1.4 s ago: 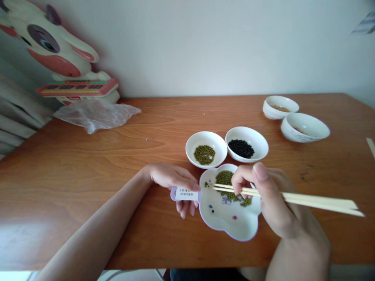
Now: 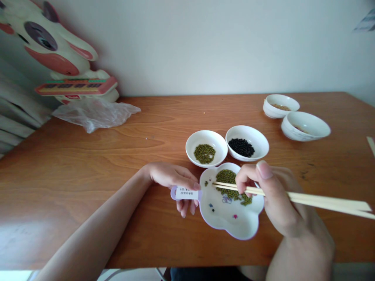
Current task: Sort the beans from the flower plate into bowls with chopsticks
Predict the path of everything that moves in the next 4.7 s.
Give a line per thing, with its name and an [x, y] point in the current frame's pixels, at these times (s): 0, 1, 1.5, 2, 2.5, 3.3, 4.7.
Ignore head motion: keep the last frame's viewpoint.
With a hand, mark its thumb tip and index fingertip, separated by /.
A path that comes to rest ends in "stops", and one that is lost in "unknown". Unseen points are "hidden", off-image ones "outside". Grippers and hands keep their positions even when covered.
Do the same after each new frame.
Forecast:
pair of wooden chopsticks: [286, 196] [288, 197] [289, 197] [279, 195] [282, 196] [288, 196] [277, 195]

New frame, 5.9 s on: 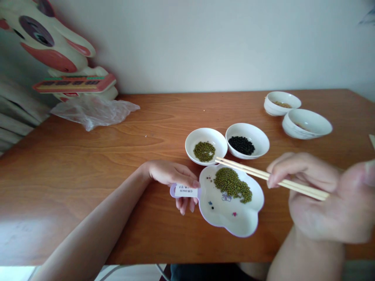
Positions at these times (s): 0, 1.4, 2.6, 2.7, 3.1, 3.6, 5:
pair of wooden chopsticks: [282, 182] [278, 173] [284, 189] [285, 191] stops
right hand: [351, 162]/[270, 187] [315, 184]/[254, 189] [260, 162]/[245, 193] [264, 163]/[247, 194] [261, 165]/[248, 195] [295, 170]/[262, 194] [260, 165]/[246, 190]

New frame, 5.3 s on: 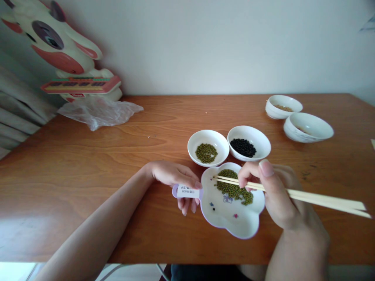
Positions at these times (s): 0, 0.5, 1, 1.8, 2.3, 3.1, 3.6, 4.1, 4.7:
pair of wooden chopsticks: [287, 194] [287, 191] [295, 181] [292, 200] [289, 200] [293, 181] [306, 184] [299, 206] [314, 226]
right hand: [261, 168]/[248, 192] [258, 164]/[246, 191] [363, 222]/[270, 202] [259, 175]/[253, 199] [255, 173]/[250, 198] outside/[272, 176] outside/[306, 187] outside/[312, 217] [348, 210]/[307, 220]

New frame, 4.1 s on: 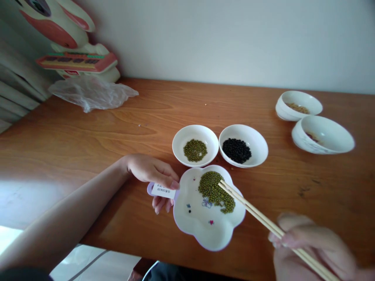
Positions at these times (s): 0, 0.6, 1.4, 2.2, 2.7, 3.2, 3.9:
pair of wooden chopsticks: [280, 233] [293, 256] [289, 247] [295, 249] [307, 265] [307, 267] outside
left hand: [179, 188]/[173, 210] [178, 189]/[174, 207] [174, 197]/[175, 210] [181, 224]/[181, 231] [163, 222]/[167, 200] [166, 237]/[170, 217] [173, 262]/[177, 233]
right hand: outside/[292, 250] [342, 250]/[287, 248] [335, 245]/[285, 242] [339, 246]/[289, 242] [350, 260]/[298, 256] [353, 263]/[291, 259] outside

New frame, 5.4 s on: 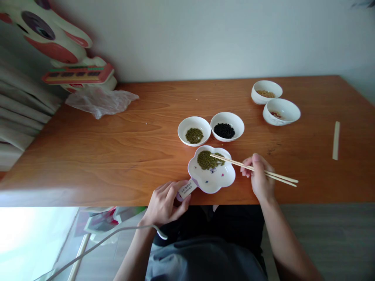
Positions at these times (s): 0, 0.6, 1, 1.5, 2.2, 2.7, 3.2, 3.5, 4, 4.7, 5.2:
pair of wooden chopsticks: [253, 169] [257, 178] [254, 174] [253, 173] [249, 175] [254, 175] [252, 175] [253, 175] [260, 177] stops
flower-shaped plate with purple handle: [212, 169] [212, 169] [212, 169] [212, 169] [203, 169] [201, 169] [202, 167] [207, 167] [210, 167] [210, 165] [207, 164]
left hand: [186, 198]/[187, 184] [187, 198]/[185, 184] [186, 197]/[183, 182] [180, 184]/[181, 192] [180, 193]/[180, 206] [178, 191]/[177, 202] [171, 174]/[173, 176] [174, 164]/[173, 157] [177, 160]/[175, 156] [187, 167]/[179, 161] [185, 164]/[178, 157]
right hand: [256, 157]/[246, 168] [267, 161]/[249, 181] [266, 158]/[250, 176] [264, 157]/[250, 173] [258, 160]/[246, 174] [261, 160]/[249, 174] [262, 161]/[251, 175] [262, 161]/[251, 176] [274, 167]/[254, 175] [265, 167]/[248, 178] [271, 168]/[253, 177]

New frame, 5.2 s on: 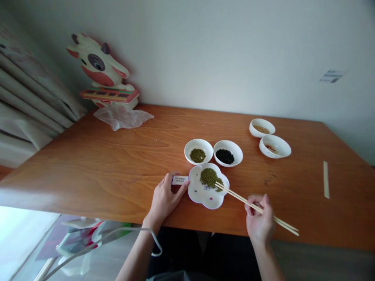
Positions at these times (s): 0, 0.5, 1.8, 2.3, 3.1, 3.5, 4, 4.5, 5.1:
pair of wooden chopsticks: [256, 208] [245, 171] [239, 184] [235, 185] [241, 185] [251, 181] [261, 179] [262, 176] [257, 179]
right hand: [267, 198]/[251, 204] [249, 161]/[236, 177] [232, 174]/[227, 189] [230, 175]/[225, 190] [238, 173]/[229, 188] [254, 167]/[239, 186] [263, 164]/[246, 184] [264, 159]/[248, 182] [259, 163]/[244, 187]

